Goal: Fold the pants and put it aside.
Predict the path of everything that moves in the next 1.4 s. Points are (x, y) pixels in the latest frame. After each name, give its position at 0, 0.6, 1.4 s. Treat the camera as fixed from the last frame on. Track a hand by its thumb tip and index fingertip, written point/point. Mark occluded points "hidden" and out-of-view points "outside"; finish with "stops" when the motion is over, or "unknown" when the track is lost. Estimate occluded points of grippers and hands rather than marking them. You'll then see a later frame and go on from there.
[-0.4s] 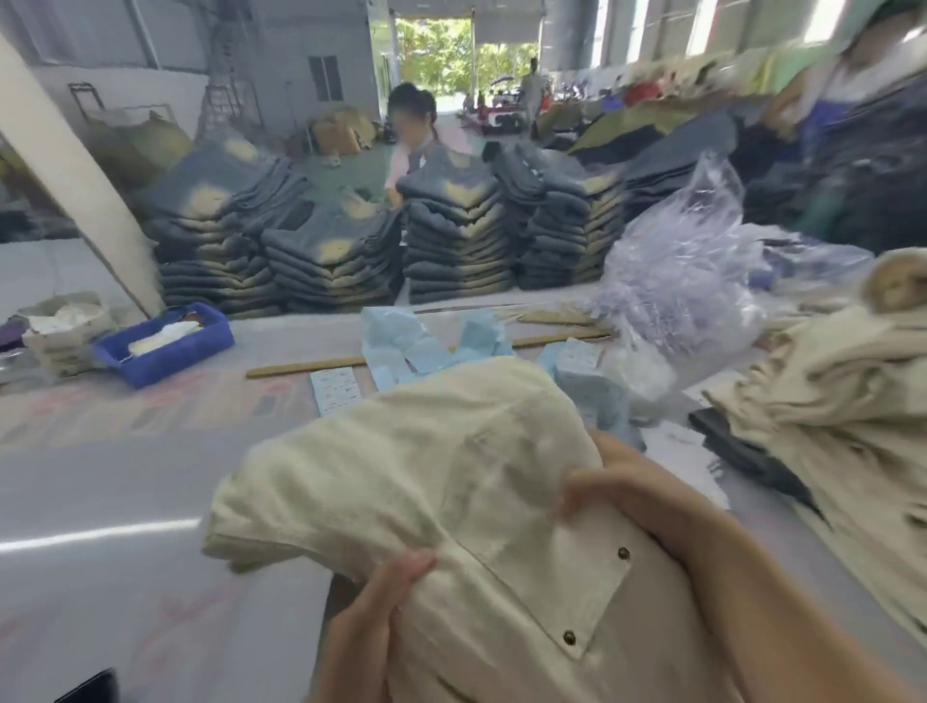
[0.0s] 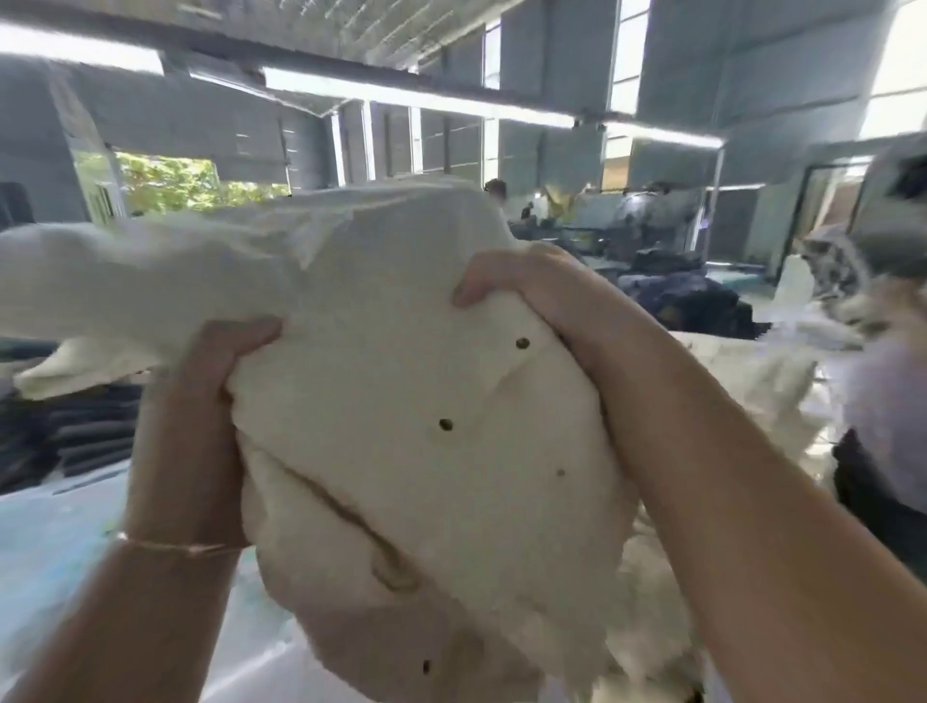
cream folded pants: (406, 399) (685, 299) (587, 405)
right hand: (460, 304)/(445, 297) (672, 176)/(679, 187) (612, 342)/(619, 349)

